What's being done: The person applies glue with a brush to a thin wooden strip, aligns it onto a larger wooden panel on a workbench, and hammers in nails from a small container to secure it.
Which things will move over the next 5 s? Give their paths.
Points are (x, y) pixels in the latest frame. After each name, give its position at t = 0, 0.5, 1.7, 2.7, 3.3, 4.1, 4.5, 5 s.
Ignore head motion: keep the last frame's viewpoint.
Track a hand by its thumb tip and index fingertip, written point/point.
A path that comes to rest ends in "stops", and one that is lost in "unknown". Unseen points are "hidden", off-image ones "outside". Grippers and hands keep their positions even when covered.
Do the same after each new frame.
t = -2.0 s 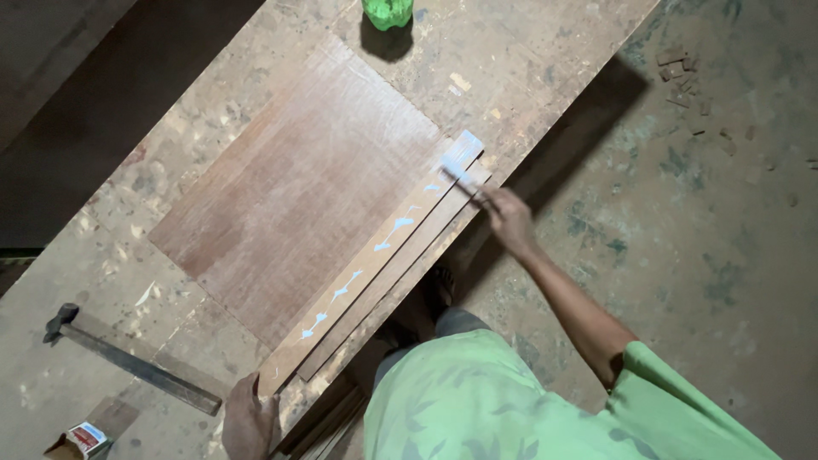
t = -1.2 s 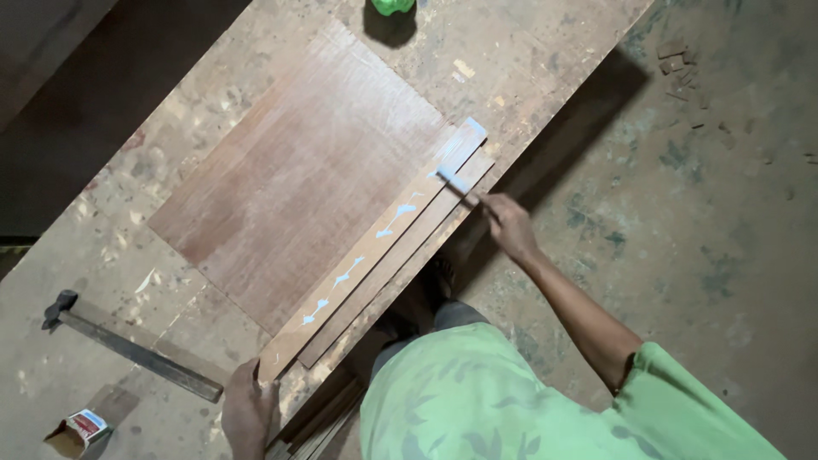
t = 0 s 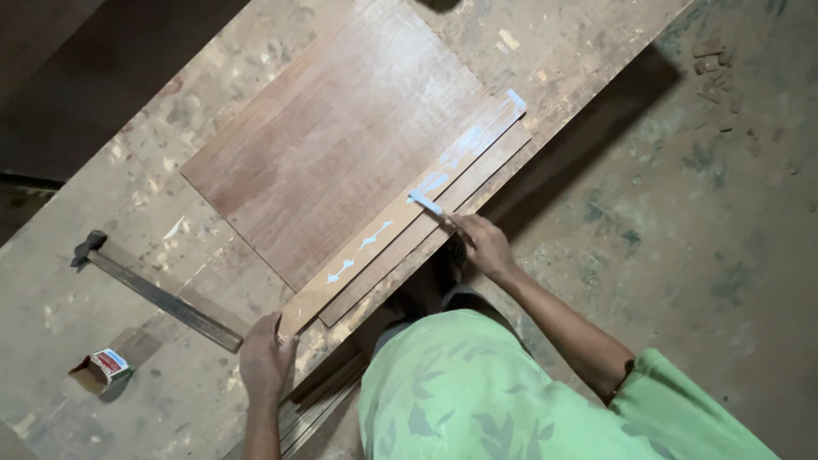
glue brush with wooden handle: (438, 213) (486, 186) (468, 176) (423, 227) (480, 182) (442, 206) (467, 173) (473, 168)
thin light wooden strip: (400, 213) (402, 211) (406, 209) (423, 191) (407, 201) (416, 193) (418, 193) (424, 193)
left hand: (297, 336)/(278, 314) (299, 330)/(279, 304) (307, 328)/(286, 302) (325, 315)/(302, 291) (305, 327)/(285, 300) (321, 315)/(300, 288) (324, 315)/(305, 287) (329, 314)/(310, 286)
right hand: (465, 234)/(453, 216) (510, 212)/(501, 193) (485, 202)/(475, 182) (446, 247)/(438, 230) (500, 212)/(493, 194) (469, 234)/(452, 213) (486, 199)/(477, 180) (490, 191)/(481, 171)

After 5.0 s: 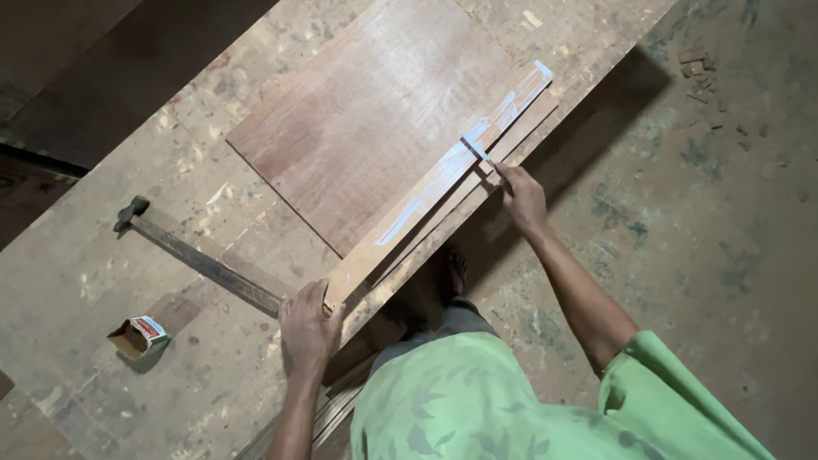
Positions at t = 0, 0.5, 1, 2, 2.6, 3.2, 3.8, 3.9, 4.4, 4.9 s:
glue brush with wooden handle: (486, 160) (432, 216) (448, 196) (453, 206) (434, 237) (438, 244) (386, 260) (382, 268) (386, 265) (429, 238)
thin light wooden strip: (437, 184) (438, 181) (438, 180) (435, 178) (435, 178) (435, 202) (443, 171) (445, 171) (445, 175) (439, 176)
right hand: (503, 183)/(494, 162) (458, 240)/(443, 221) (466, 220)/(454, 202) (478, 239)/(465, 216) (458, 263)/(445, 244) (466, 262)/(452, 244) (413, 283)/(401, 267) (415, 285)/(400, 268) (411, 283)/(398, 267) (455, 262)/(442, 245)

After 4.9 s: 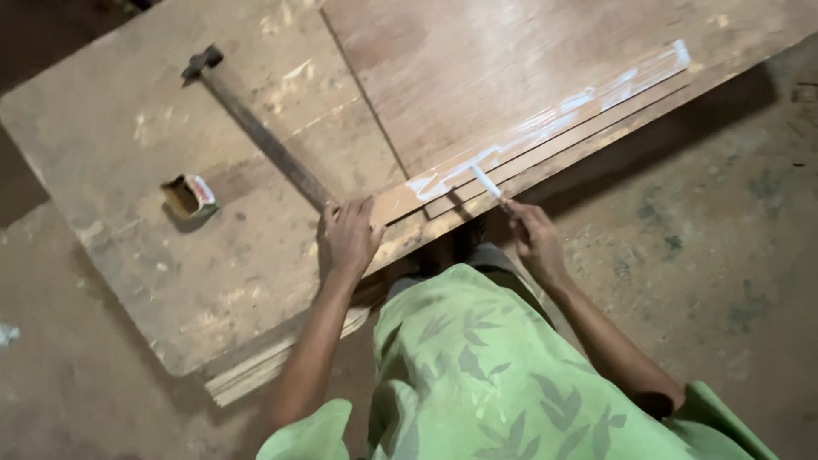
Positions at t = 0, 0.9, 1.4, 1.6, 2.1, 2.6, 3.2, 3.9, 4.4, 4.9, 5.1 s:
glue brush with wooden handle: (495, 192) outside outside outside outside outside outside outside hidden hidden hidden
thin light wooden strip: (527, 134) (450, 222) (449, 229) (447, 229) (452, 233) (449, 231) (452, 233) (449, 227) (479, 199) (514, 170) (519, 169)
left hand: (382, 227)/(370, 194) (422, 257)/(403, 233) (444, 262)/(426, 242) (446, 261)/(426, 241) (447, 263)/(429, 245) (452, 259)/(434, 237) (459, 264)/(442, 241) (418, 267)/(397, 254) (359, 257)/(323, 249) (353, 239)/(326, 236) (353, 239)/(325, 221)
right hand: (511, 225)/(506, 203) outside outside outside outside outside outside (743, 56)/(787, 15) (669, 169)/(676, 143) (681, 148)/(676, 134) (678, 148)/(677, 137)

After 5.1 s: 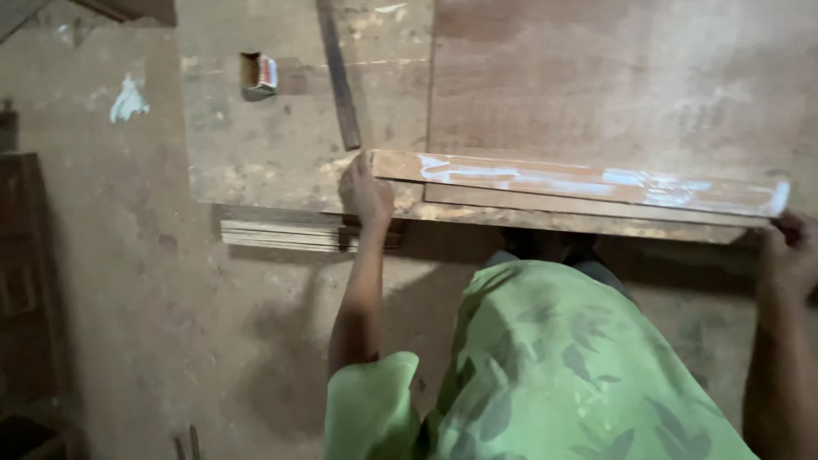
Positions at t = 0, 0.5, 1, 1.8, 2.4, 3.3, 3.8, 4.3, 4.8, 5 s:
thin light wooden strip: (575, 181) (590, 180) (564, 182) (574, 184) (574, 179) (571, 189) (537, 214) stops
hammer with wooden handle: (337, 70) (337, 70) (337, 70) (337, 70) (337, 70) (337, 70) (318, 56) (355, 108) (544, 203) (595, 211)
small cardboard box of nails: (258, 73) (258, 73) (258, 73) (258, 73) (258, 73) (258, 73) (258, 73) (258, 73) (283, 52) (468, 104)
left hand: (385, 177)/(367, 148) (404, 183)/(403, 158) (407, 186)/(396, 148) (431, 197)/(424, 161) (432, 194)/(444, 159) (432, 186)/(441, 167) (387, 140)/(360, 121) (364, 120)/(326, 114) (331, 98)/(314, 79) (479, 145)/(478, 108)
right hand: (772, 237)/(778, 225) (782, 221)/(791, 211) (790, 228)/(813, 197) (766, 204)/(771, 210) (780, 217)/(779, 206) (766, 211)/(766, 221) (717, 202)/(734, 176) (463, 167)/(471, 139) (582, 270)/(608, 269) (604, 279)/(628, 283)

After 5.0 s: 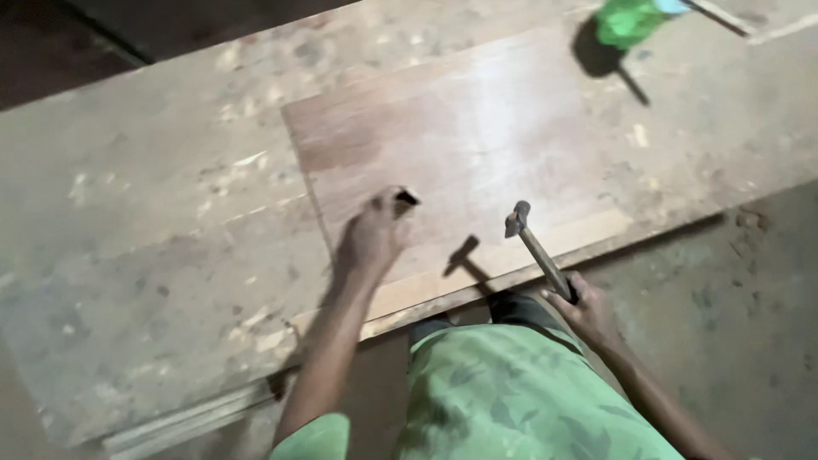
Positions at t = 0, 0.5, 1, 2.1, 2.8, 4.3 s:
thin light wooden strip: (467, 272) (467, 272) (467, 272) (467, 272) (446, 237) (441, 241)
hammer with wooden handle: (543, 259) (695, 223) (690, 195) (735, 214) (783, 224) (806, 232)
small cardboard box of nails: (401, 202) (475, 188) (466, 191) (468, 150) stops
left hand: (401, 221)/(388, 188) (461, 192)/(466, 175) (458, 193)/(462, 186) (575, 220)/(571, 217) (582, 202)/(582, 201) (573, 219)/(576, 200)
right hand: (546, 296)/(563, 291) (654, 254)/(663, 247) (659, 223)/(672, 213) (669, 260)/(676, 247) (701, 281)/(696, 280) (690, 277)/(696, 250)

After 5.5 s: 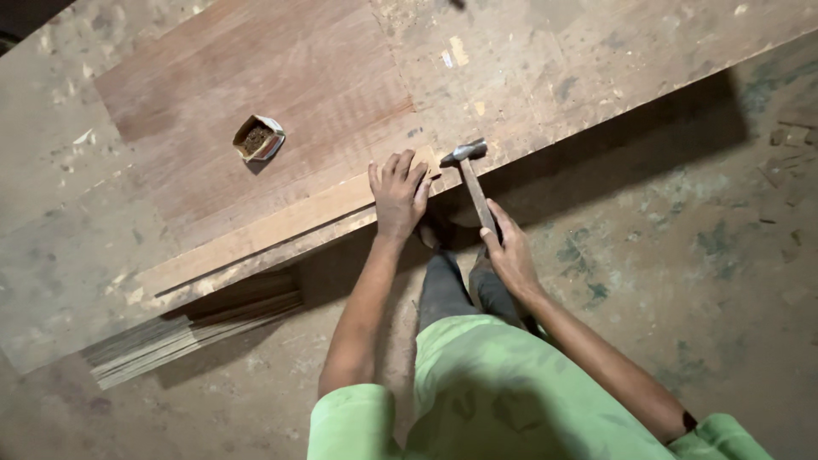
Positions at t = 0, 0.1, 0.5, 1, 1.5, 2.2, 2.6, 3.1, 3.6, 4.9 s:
thin light wooden strip: (294, 220) (296, 220) (294, 231) (289, 230) (286, 230) (286, 229) (291, 236) (286, 230) (309, 219) (300, 243)
hammer with wooden handle: (478, 199) (478, 198) (492, 195) (497, 201) (479, 192) (490, 187) (485, 199) (530, 157) (568, 94) (562, 124)
left hand: (429, 183)/(424, 163) (429, 183)/(424, 163) (432, 186)/(422, 170) (435, 183)/(425, 170) (432, 182)/(424, 168) (440, 180)/(427, 159) (438, 178)/(421, 151) (445, 181)/(423, 152) (461, 19)/outside (433, 216)/(427, 177)
right hand: (484, 229)/(488, 200) (484, 227)/(488, 198) (512, 225)/(507, 187) (516, 233)/(504, 207) (520, 231)/(502, 199) (524, 230)/(512, 211) (515, 235)/(498, 205) (551, 199)/(548, 161) (564, 106)/(580, 70) (553, 135)/(576, 101)

